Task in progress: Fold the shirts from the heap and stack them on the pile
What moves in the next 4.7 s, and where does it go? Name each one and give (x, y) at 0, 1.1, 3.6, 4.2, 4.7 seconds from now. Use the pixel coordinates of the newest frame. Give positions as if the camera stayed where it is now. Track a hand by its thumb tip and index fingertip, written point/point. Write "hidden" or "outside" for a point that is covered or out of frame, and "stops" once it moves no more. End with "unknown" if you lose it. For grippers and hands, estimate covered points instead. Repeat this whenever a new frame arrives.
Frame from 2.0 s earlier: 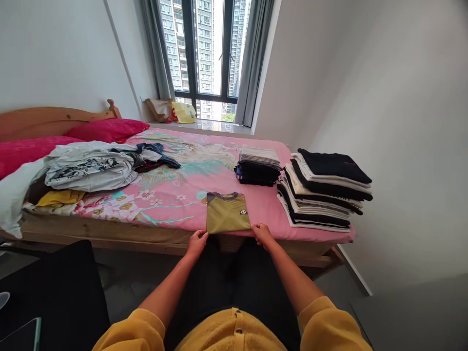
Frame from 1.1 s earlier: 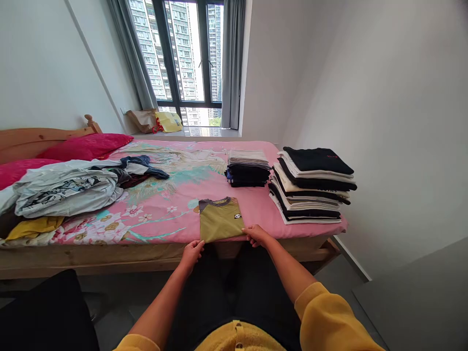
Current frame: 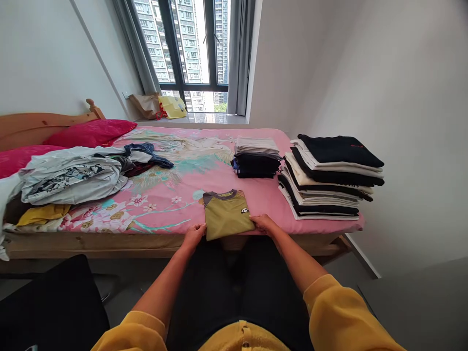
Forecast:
olive green shirt with grey collar: (227, 214) (226, 213) (303, 163) (360, 112) (351, 130)
left hand: (208, 223)/(205, 231) (205, 210)/(200, 218) unknown
right hand: (248, 216)/(254, 221) (242, 203)/(245, 209) (319, 153)/(307, 149) (380, 102)/(376, 96) (362, 130)/(356, 135)

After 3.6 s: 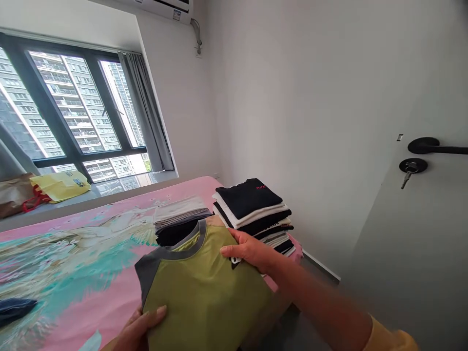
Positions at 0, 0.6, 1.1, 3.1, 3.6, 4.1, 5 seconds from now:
olive green shirt with grey collar: (201, 288) (240, 184) (244, 199) hidden hidden hidden (256, 193)
right hand: (221, 251)/(215, 237) (258, 164)/(254, 160) (261, 182)/(261, 184) outside outside outside unknown

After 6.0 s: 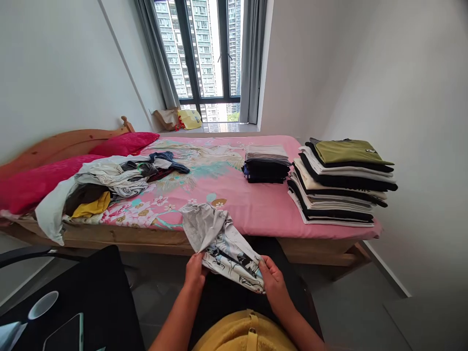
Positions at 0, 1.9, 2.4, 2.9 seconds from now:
white comic-print shirt: (223, 249) (239, 270) (246, 264) (236, 261)
left hand: (208, 249)/(206, 250) (294, 316)/(305, 292) (312, 345)/(327, 327) (206, 230)/(211, 239)

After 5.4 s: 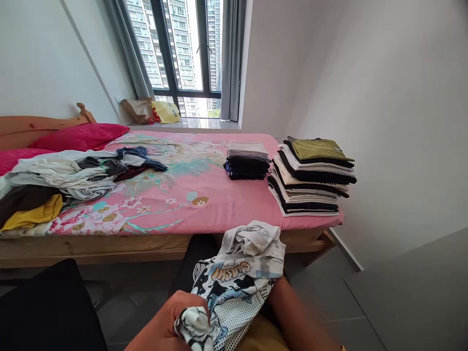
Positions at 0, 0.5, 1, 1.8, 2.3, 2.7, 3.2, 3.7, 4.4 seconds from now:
white comic-print shirt: (235, 281) (235, 285) (201, 280) (236, 278) (228, 277) (225, 277) (216, 275) (233, 269) (229, 278)
left hand: (209, 345)/outside (231, 304)/(243, 273) (129, 264)/(135, 253) (149, 309)/(157, 292) (192, 289)/(199, 277) (206, 291)/(215, 291) (234, 294)/(245, 286) (196, 295)/(200, 302) (188, 288)/(193, 280)

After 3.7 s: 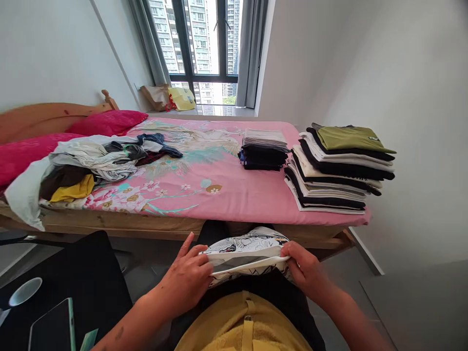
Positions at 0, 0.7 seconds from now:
white comic-print shirt: (245, 255) (240, 263)
left hand: (209, 275)/(212, 282) (200, 267)/(205, 260)
right hand: (290, 258)/(283, 261) (276, 255)/(274, 245)

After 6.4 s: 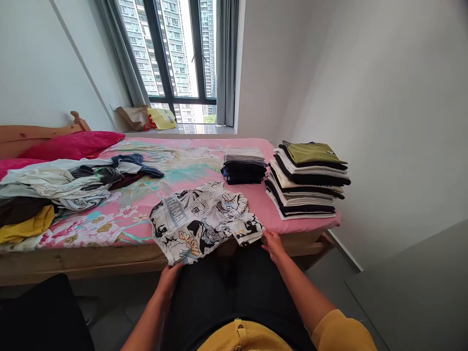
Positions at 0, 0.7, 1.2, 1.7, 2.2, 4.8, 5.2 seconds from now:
white comic-print shirt: (205, 220) (209, 228) (214, 231) (210, 231) (214, 235) (249, 240) (244, 229)
right hand: (262, 229)/(264, 231) (269, 241)/(269, 243) (268, 250)/(272, 251) (269, 251)/(272, 252) (275, 246)/(275, 245) (299, 140)/(288, 142) (295, 236)/(296, 237)

